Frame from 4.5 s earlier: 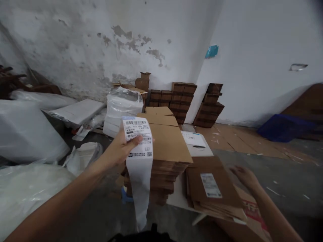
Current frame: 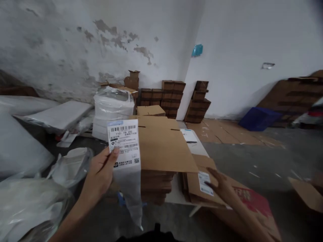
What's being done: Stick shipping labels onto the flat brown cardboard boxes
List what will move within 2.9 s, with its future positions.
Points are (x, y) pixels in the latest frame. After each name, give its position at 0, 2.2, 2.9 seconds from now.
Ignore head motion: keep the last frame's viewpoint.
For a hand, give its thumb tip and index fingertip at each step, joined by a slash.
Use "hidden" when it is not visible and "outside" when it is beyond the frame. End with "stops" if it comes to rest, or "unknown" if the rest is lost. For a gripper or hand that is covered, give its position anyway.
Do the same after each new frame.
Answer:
long white label backing strip: (128, 168) (135, 199) (103, 218)
flat brown cardboard box: (203, 178) (194, 191) (194, 191)
white shipping label: (205, 183) hidden (193, 177)
white shipping label: (125, 144) (135, 169) (159, 99)
right hand: (206, 170)/(206, 163) (136, 182)/(126, 174) (169, 93)/(166, 96)

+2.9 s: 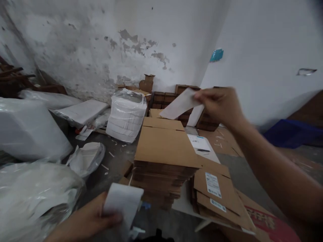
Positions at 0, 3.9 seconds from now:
long white label backing strip: (123, 207) outside
left hand: (123, 215)/(127, 209) outside
right hand: (192, 99)/(188, 102) outside

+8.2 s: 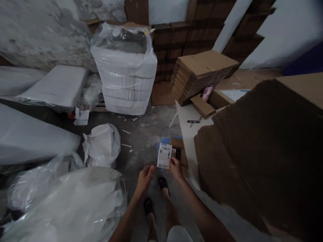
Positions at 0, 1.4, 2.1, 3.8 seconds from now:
short strip of shipping labels: (165, 156) (171, 136) (184, 127) (181, 152)
left hand: (154, 167)/(156, 171) (166, 131)/(162, 139) (172, 126)/(172, 128) (179, 140)/(180, 153)
right hand: (167, 155)/(168, 159) (175, 138)/(173, 139) (189, 139)/(184, 141) (184, 154)/(184, 159)

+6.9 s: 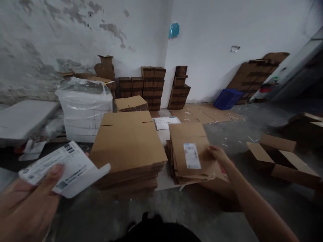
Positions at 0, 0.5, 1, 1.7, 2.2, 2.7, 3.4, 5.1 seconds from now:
short strip of shipping labels: hidden (93, 181) (60, 183) (90, 185) (90, 192) (90, 192) (99, 183) (88, 197)
flat brown cardboard box: (191, 149) (176, 176) (176, 176) (176, 176) (176, 176) (176, 176) (176, 176) hidden
flat brown cardboard box: (128, 140) (128, 140) (128, 140) (140, 142) (135, 144) (132, 145) (130, 142) (184, 165)
white shipping label: hidden (75, 186) (106, 151) (132, 150) (129, 150) (127, 151) (123, 143) (185, 166)
right hand: (205, 143)/(205, 146) (108, 178)/(96, 175) (119, 132)/(125, 128) (162, 142)/(160, 142) (162, 149)/(162, 143) (157, 168)/(165, 145) (163, 153)/(166, 146) (170, 125)/(170, 119)

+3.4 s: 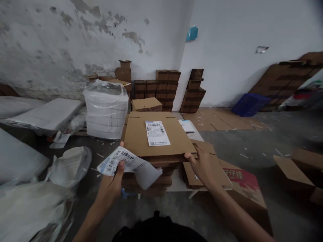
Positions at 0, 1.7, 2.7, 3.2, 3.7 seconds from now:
short strip of shipping labels: (129, 167) (125, 175) (121, 178) (124, 174) (126, 170)
flat brown cardboard box: (157, 134) (203, 164) stops
white shipping label: (157, 133) (204, 165) stops
white shipping label: hidden (121, 171) (154, 138) (156, 131) (156, 133)
left hand: (125, 159)/(126, 148) (126, 166)/(127, 164) (121, 161)/(123, 161) unknown
right hand: (185, 149)/(186, 144) (192, 124)/(191, 119) (157, 144)/(159, 133) (178, 139)/(174, 130) (186, 143)/(184, 133)

